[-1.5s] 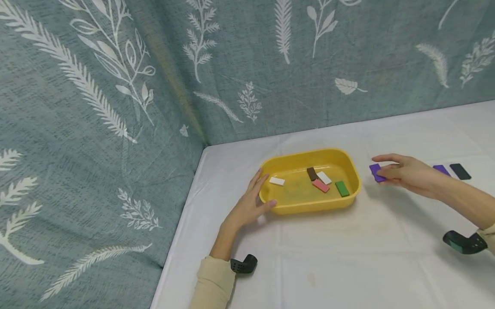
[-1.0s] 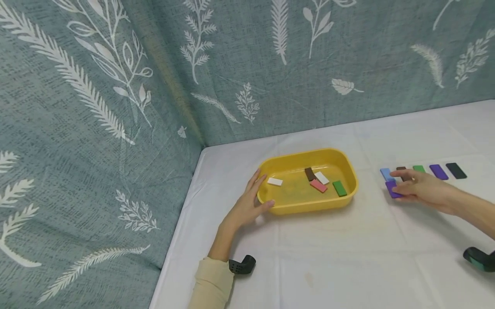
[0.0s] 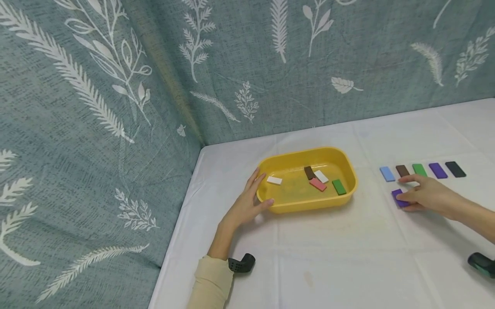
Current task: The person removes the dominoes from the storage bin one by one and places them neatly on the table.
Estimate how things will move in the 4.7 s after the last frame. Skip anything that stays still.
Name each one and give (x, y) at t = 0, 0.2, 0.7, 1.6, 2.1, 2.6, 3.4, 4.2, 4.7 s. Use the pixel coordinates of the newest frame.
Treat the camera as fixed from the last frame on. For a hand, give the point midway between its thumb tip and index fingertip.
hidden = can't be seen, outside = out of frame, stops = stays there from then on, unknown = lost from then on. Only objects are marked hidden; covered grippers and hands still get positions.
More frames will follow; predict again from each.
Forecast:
right hand: (385, 189) (385, 189) (387, 189) (395, 187) (374, 170) (327, 156) (286, 162) (263, 171) (260, 176)

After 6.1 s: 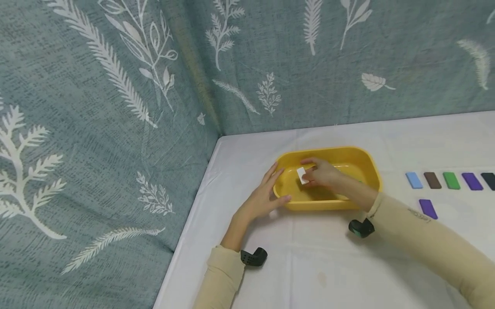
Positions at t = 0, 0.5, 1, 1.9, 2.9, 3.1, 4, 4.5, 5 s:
white domino: (302, 175) (331, 170) (353, 169) (399, 180) (444, 200) (447, 202) (451, 207) (454, 209) (455, 209)
right hand: (290, 170) (316, 164) (336, 162) (379, 172) (416, 189) (424, 192) (427, 196) stops

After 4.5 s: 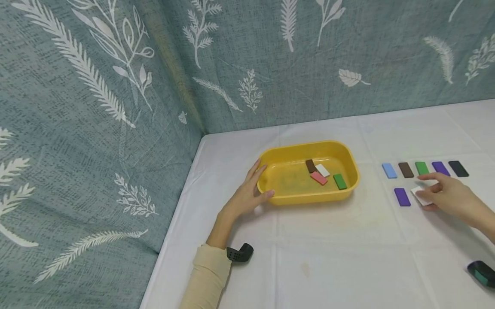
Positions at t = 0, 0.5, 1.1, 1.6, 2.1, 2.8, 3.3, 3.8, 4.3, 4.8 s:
pink domino: (319, 178) (319, 178) (319, 178) (319, 178) (319, 178) (319, 178) (319, 178) (316, 180) (300, 182) (287, 183)

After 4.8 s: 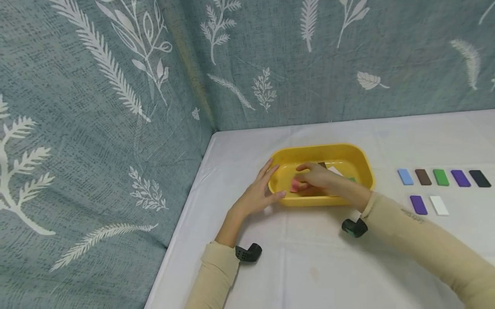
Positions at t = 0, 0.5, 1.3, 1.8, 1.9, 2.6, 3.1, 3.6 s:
pink domino: (298, 185) (284, 184) (280, 184) (285, 182) (289, 180) (328, 165) (356, 165) (399, 168)
right hand: (284, 174) (272, 175) (267, 180) (274, 176) (277, 174) (315, 157) (343, 157) (383, 159)

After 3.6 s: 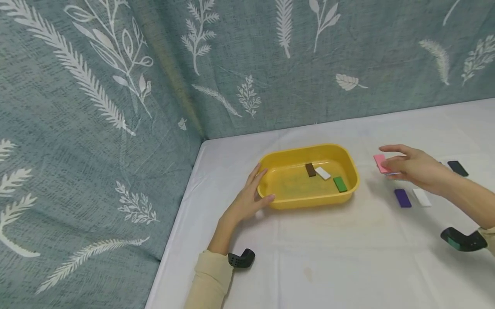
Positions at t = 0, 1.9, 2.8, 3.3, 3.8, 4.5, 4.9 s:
pink domino: (381, 163) hidden hidden hidden (433, 193) stops

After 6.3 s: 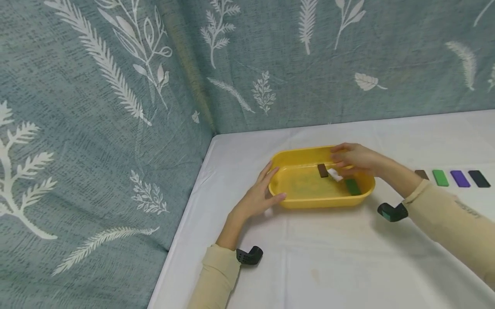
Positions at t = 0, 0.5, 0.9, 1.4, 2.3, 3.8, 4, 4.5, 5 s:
brown domino: (323, 170) (323, 171) (315, 172) (299, 174) (279, 178) (279, 183) (279, 182) (287, 178) (301, 171)
right hand: (319, 155) (309, 158) (303, 159) (288, 164) (269, 170) (267, 175) (267, 174) (274, 171) (287, 165)

